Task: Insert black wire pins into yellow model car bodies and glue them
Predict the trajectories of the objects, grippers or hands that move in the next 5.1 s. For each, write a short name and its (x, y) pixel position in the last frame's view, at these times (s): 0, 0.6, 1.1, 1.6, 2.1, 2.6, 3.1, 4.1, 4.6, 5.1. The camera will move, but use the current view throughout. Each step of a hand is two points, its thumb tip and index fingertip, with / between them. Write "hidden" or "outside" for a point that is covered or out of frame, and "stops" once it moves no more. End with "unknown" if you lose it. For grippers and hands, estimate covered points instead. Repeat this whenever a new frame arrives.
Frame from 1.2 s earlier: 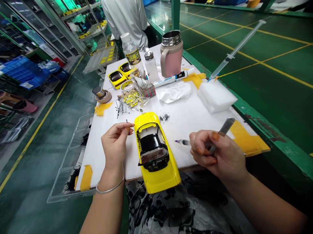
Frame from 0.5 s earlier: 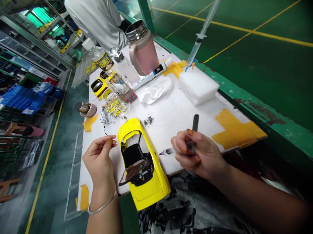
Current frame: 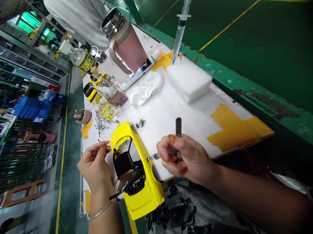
syringe with purple tip: (160, 155) (161, 154) (160, 154) (160, 153) (162, 156) (230, 39) (204, 56) stops
metal tweezers: (179, 139) (178, 138) (180, 137) (179, 136) (182, 137) hidden (190, 109) (145, 203) (144, 197) (145, 193)
black wire pin: (99, 141) (101, 140) (101, 139) (100, 139) (98, 141) (79, 142) hidden hidden hidden hidden
left hand: (106, 144)/(103, 144) (109, 142)/(105, 142) (109, 143)/(105, 142) (109, 143)/(104, 142) (105, 145)/(102, 144) (90, 152)/(86, 146) (98, 221)/(89, 230) (111, 212)/(101, 216) (112, 204)/(106, 206) (114, 200)/(106, 201)
right hand: (169, 134)/(167, 160) (168, 134)/(168, 163) (168, 132)/(167, 160) (168, 131)/(168, 160) (171, 132)/(173, 156) unknown

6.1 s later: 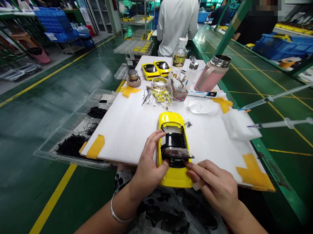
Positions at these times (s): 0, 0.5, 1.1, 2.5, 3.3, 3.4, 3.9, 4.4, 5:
metal tweezers: (200, 181) (201, 179) (257, 161) (203, 112) (204, 112) (207, 112) (228, 164) (233, 168) (229, 158)
left hand: (165, 159)/(166, 134) (165, 160)/(166, 136) (156, 157)/(152, 135) (154, 106)/(151, 100) (151, 106)/(151, 100) (151, 106)/(150, 100) (151, 107)/(151, 101) stops
right hand: (193, 170)/(186, 163) (193, 169)/(185, 165) (245, 149)/(225, 151) (192, 110)/(189, 112) (192, 110)/(190, 112) (195, 110)/(192, 111) (208, 152)/(206, 147) (208, 156)/(208, 151) (208, 149)/(206, 147)

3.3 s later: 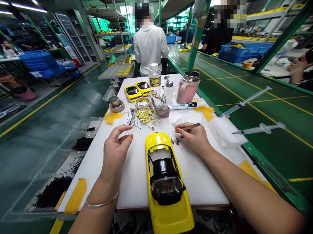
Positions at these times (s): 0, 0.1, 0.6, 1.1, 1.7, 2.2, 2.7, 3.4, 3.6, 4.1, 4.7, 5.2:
metal tweezers: (187, 128) (189, 129) (221, 192) (228, 196) (222, 181) (215, 178) (218, 179) (218, 181) stops
right hand: (176, 128)/(175, 129) (178, 129)/(176, 130) (200, 176)/(194, 176) (201, 181)/(197, 179) (199, 172)/(196, 170) (195, 171)/(191, 168) (197, 171)/(194, 170) (196, 172)/(193, 173) stops

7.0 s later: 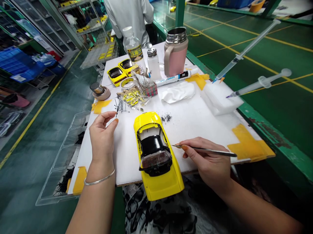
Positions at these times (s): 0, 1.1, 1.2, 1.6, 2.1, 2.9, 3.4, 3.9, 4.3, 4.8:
yellow model car body: (156, 155) (156, 155) (156, 155) (156, 155) (156, 155) (156, 156) (148, 158) (148, 160) (146, 161) (145, 161)
metal tweezers: (204, 150) (140, 90) (139, 90) (170, 96) (202, 139) (194, 137) (184, 137) (174, 139) (163, 142) (161, 143)
small yellow car part: hidden hidden hidden (164, 106) (187, 152) (180, 145) (167, 151) (162, 151) hidden hidden
left hand: (119, 120)/(115, 113) (113, 119)/(114, 113) (113, 119)/(113, 112) (108, 118)/(108, 112) (155, 174)/(134, 148) (146, 160)/(153, 153) (135, 159)/(131, 156) (135, 161)/(132, 160) (133, 162)/(129, 161) (133, 161)/(129, 162)
right hand: (184, 145)/(180, 145) (143, 111)/(144, 109) (143, 111)/(144, 109) (164, 106)/(161, 106) (185, 148)/(185, 147) (181, 145)/(175, 144) (164, 150)/(165, 149) (158, 150)/(165, 149) (153, 156)/(156, 145) (150, 158)/(154, 146)

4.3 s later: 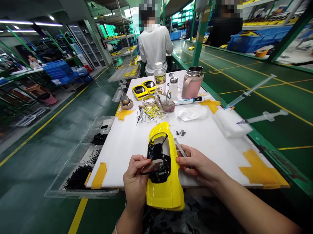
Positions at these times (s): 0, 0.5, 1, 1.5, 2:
metal tweezers: (181, 151) (180, 152) (181, 155) (183, 159) (183, 159)
right hand: (174, 160)/(173, 153) (173, 161)/(172, 154) (174, 162)/(175, 160) (177, 163)/(178, 163) (177, 163)/(178, 163)

